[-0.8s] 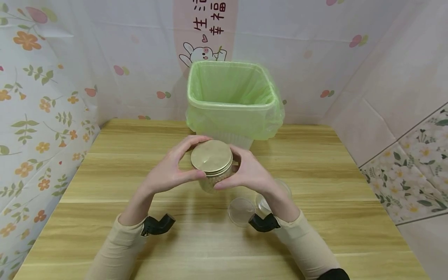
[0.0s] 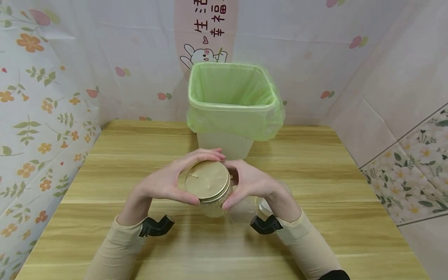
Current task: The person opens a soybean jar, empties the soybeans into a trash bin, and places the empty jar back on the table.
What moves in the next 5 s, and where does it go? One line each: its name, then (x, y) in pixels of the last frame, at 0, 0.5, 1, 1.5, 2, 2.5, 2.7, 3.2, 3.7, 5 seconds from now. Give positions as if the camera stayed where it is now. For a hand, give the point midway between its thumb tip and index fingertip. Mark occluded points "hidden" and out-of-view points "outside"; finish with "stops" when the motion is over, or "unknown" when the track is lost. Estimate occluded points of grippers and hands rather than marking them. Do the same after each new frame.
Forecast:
clear plastic soybean jar: (213, 196) (216, 169) (216, 166) (225, 162) (238, 157) (257, 142) (267, 132) (286, 98) (291, 74) (269, 54)
gold metal jar lid: (208, 180) (208, 157) (191, 158) (177, 163) (187, 179) (193, 191) (193, 193) (194, 196) stops
left hand: (214, 182) (214, 160) (198, 157) (184, 163) (192, 177) (197, 189) (198, 192) (198, 196) (196, 182) (189, 95)
right hand: (214, 191) (215, 169) (217, 168) (227, 165) (242, 159) (260, 144) (268, 134) (287, 98) (291, 73) (271, 53)

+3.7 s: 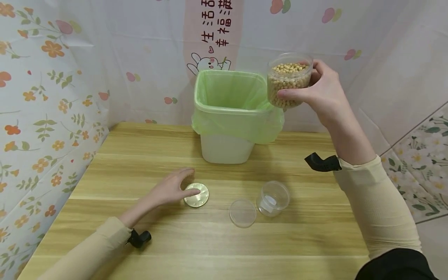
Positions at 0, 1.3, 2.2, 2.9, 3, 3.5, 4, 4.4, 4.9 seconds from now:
clear plastic soybean jar: (289, 81) (270, 63) (256, 68) stops
left hand: (198, 181) (195, 99) (201, 101) stops
right hand: (290, 80) (271, 62) (259, 65) (255, 68) stops

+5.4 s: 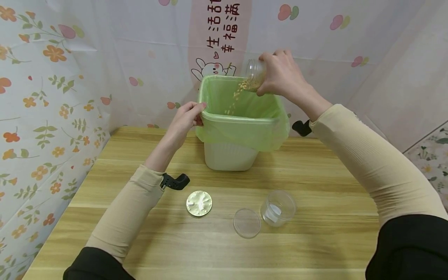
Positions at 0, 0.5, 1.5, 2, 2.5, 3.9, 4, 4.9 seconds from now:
clear plastic soybean jar: (259, 75) (260, 75) (258, 73) (258, 72) (256, 71) (253, 71) (253, 71) (249, 67)
right hand: (262, 75) (262, 76) (263, 73) (262, 72) (261, 70) (263, 65) (263, 63) (247, 69)

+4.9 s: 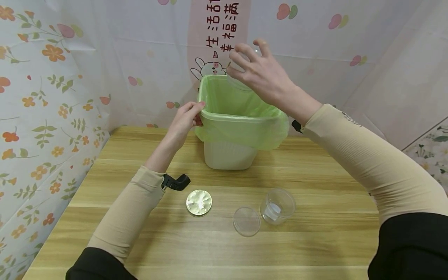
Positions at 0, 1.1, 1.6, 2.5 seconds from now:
clear plastic soybean jar: (248, 66) (263, 85) (230, 167) (215, 221)
left hand: (205, 108) (204, 107) (197, 106) (200, 132)
right hand: (246, 69) (263, 86) (232, 170) (218, 222)

